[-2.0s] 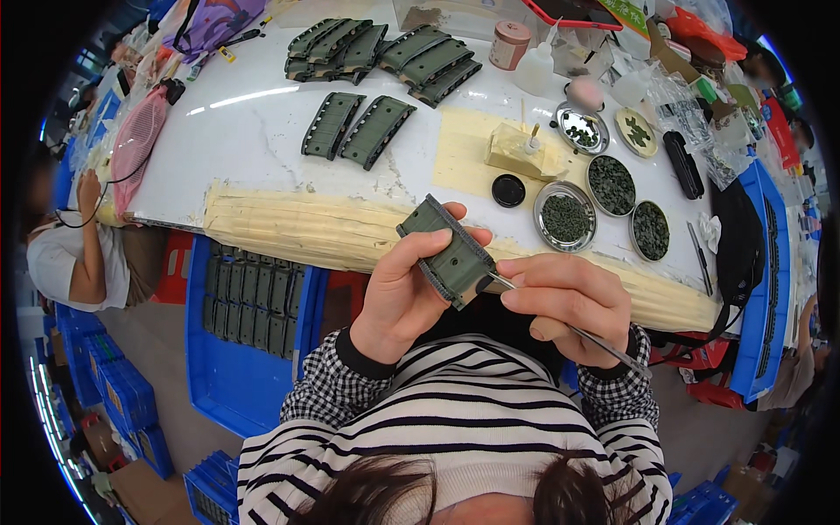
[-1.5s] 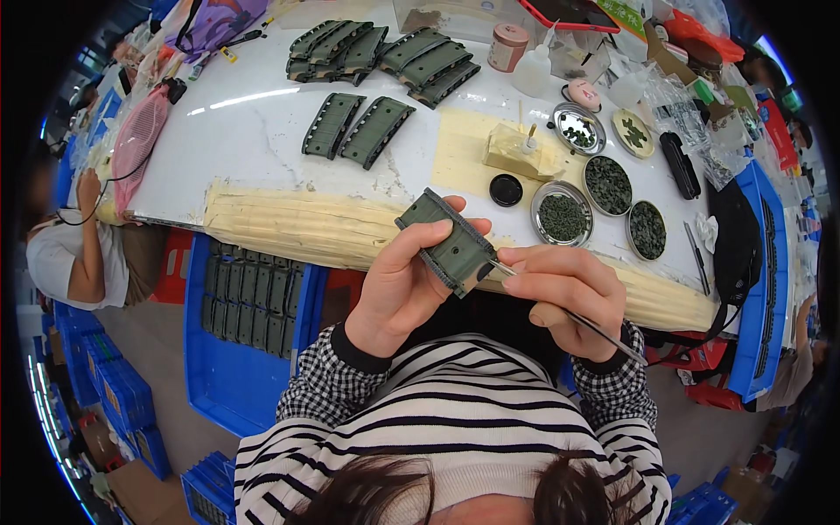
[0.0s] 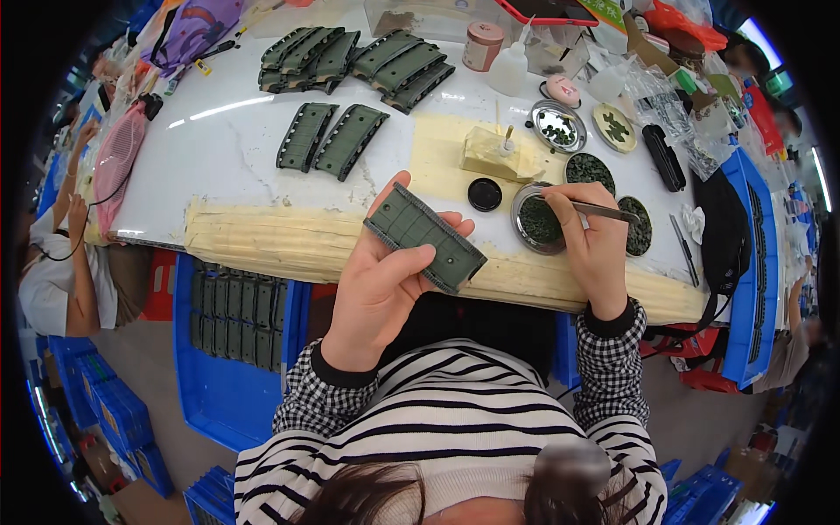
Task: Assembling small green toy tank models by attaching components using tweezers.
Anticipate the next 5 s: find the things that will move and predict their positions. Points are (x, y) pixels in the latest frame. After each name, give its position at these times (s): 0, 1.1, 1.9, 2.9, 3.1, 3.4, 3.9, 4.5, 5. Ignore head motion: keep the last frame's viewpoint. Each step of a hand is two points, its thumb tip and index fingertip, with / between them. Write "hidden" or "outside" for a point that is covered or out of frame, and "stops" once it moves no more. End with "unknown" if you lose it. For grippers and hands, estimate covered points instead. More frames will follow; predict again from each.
green toy tank hull: (425, 239) (454, 255) (459, 255) (477, 278) (478, 278) (479, 278) (481, 277) (481, 276) (476, 269)
metal tweezers: (585, 207) (585, 202) (591, 206) (551, 285) (550, 285) (552, 290) (552, 291) (550, 297) (580, 248)
left hand: (427, 247)/(399, 177) (429, 227)/(450, 238) (439, 227)/(460, 240) (445, 227)/(461, 262) (448, 226)/(463, 263) (450, 227)/(463, 263) (454, 226)/(466, 262) (457, 227)/(472, 263) (457, 238)/(473, 225)
right hand: (554, 199)/(553, 196) (556, 194)/(553, 191) (551, 198)/(545, 194) (491, 295)/(490, 262) (491, 298)/(486, 262) (492, 303)/(484, 262) (494, 300)/(486, 259) (493, 298)/(486, 261) (543, 238)/(524, 230)

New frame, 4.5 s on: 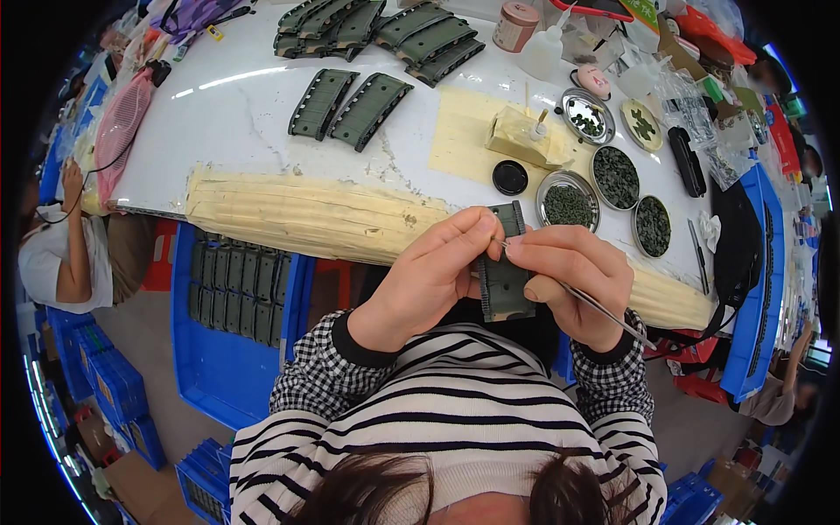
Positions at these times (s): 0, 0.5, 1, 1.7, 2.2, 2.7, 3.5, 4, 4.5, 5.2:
green toy tank hull: (504, 264) (499, 256) (429, 207) (409, 207) (427, 213) (429, 214) (429, 216) (430, 215) (419, 186) (436, 182)
metal tweezers: (576, 293) (611, 245) (580, 193) (610, 254) (569, 282) (565, 282) (558, 307) (561, 302) (609, 279) (603, 293)
left hand: (483, 210)/(495, 249) (482, 221)/(498, 209) (436, 213)/(431, 156) (407, 191)/(414, 166) (422, 193)/(437, 179) (423, 193)/(441, 182) (425, 195)/(440, 179) (424, 194)/(437, 176) (344, 171)/(410, 151) (372, 165)/(457, 171)
right hand: (515, 288)/(513, 249) (575, 230)/(554, 220) (541, 184)/(532, 176) (569, 234)/(546, 220) (513, 278)/(498, 254) (505, 279)/(497, 256) (491, 306)/(492, 268) (498, 307)/(499, 259) (600, 276)/(557, 241) unknown

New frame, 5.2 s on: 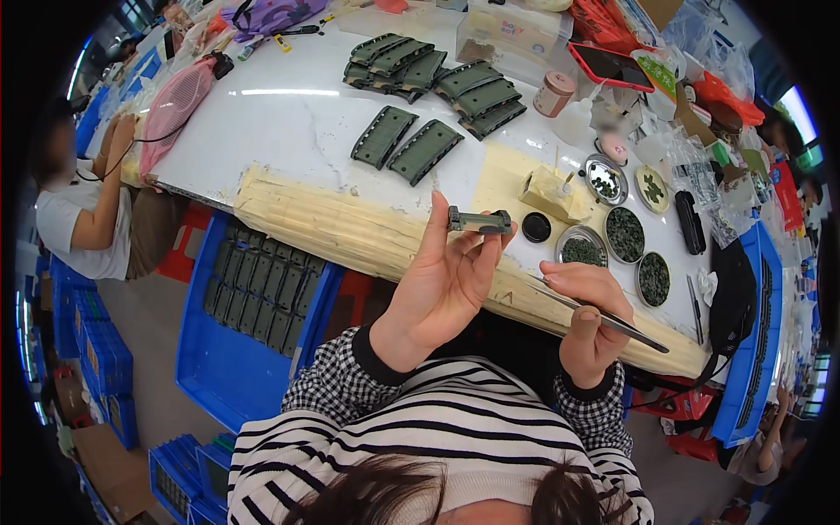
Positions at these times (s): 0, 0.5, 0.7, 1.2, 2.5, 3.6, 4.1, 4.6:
green toy tank hull: (478, 222) (473, 227) (460, 232) (446, 231) (482, 245) (471, 241) (476, 242) hidden
metal tweezers: (607, 319) (602, 326) hidden hidden (595, 356) (558, 342) (556, 343) (550, 343)
left hand: (427, 199)/(496, 215) (419, 200)/(485, 221) (412, 204)/(480, 216) (407, 203)/(492, 213) (431, 213)/(490, 221) (455, 234)/(452, 177) (458, 234)/(451, 176) unknown

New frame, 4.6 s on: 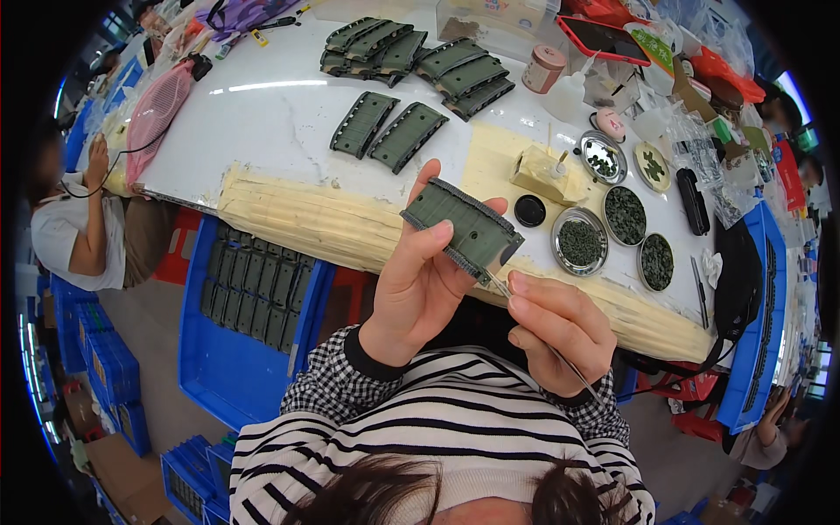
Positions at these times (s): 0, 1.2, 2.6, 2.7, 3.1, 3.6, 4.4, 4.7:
green toy tank hull: hidden (470, 222) (517, 409) (475, 413) (426, 406) (411, 420) (551, 343) (532, 345)
metal tweezers: (546, 339) (598, 307) (581, 321) (538, 324) (487, 319) (470, 333) (611, 314) (582, 325)
right hand: (499, 335)/(509, 299) (588, 336)/(573, 290) (556, 420)/(577, 314) (495, 427)/(521, 323) (446, 388)/(456, 309) (431, 418)/(438, 322) (540, 373)/(589, 319) (523, 381)/(570, 331)

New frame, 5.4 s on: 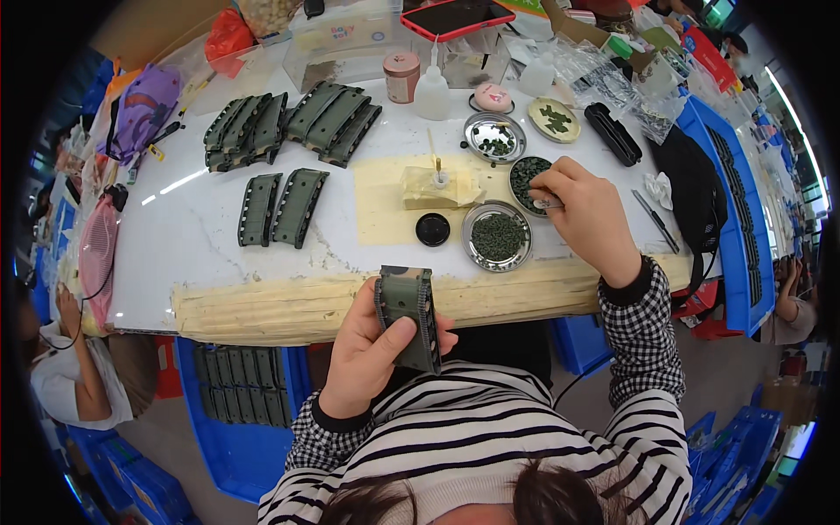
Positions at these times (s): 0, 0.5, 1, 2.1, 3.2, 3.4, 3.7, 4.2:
green toy tank hull: (408, 319) (414, 297) (424, 301) (411, 310) (412, 345) stops
metal tweezers: (543, 203) (549, 190) (541, 285) (562, 290) (509, 266) (509, 266) (506, 267) (497, 266)
left hand: (404, 321)/(411, 281) (419, 307)/(415, 269) (427, 311)/(420, 273) (416, 316)/(367, 245) (407, 330)/(441, 307) stops
right hand: (544, 196)/(542, 188) (547, 185)/(546, 178) (499, 262)/(503, 249) (570, 319)/(526, 266) (503, 258)/(486, 275) (500, 261)/(483, 276) (497, 264)/(480, 278) (491, 259)/(476, 278)

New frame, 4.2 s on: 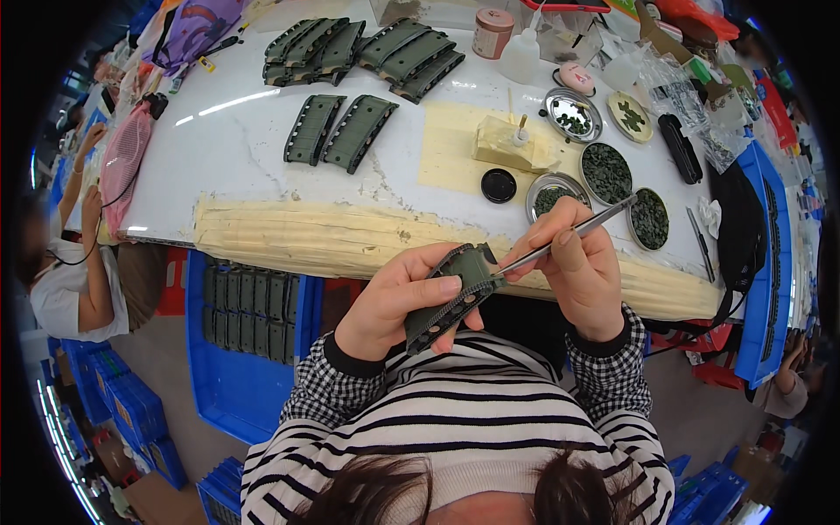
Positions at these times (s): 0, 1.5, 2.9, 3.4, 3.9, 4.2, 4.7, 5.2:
green toy tank hull: (451, 297) (461, 271) (459, 279) (440, 275) (436, 271) (437, 270) (439, 270) (429, 273)
metal tweezers: (566, 236) (607, 257) (549, 234) (565, 157) (577, 205) (540, 206) (533, 211) (577, 149)
thin glue applicator needle: (522, 123) (522, 123) (522, 123) (523, 121) (492, 191) (472, 200) (471, 201) (530, 127)
left hand: (452, 277)/(488, 266) (462, 283)/(450, 258) (462, 283)/(459, 252) (430, 240)/(494, 234) (435, 242)/(490, 232) (436, 245)/(493, 232) (439, 246)/(495, 232) (425, 249)/(476, 236)
right hand: (563, 228)/(539, 244) (595, 255)/(558, 240) (512, 231)/(510, 216) (531, 133)/(539, 115) (517, 180)/(522, 164) (483, 198)/(486, 188) (482, 201)/(486, 188) (545, 129)/(553, 120)

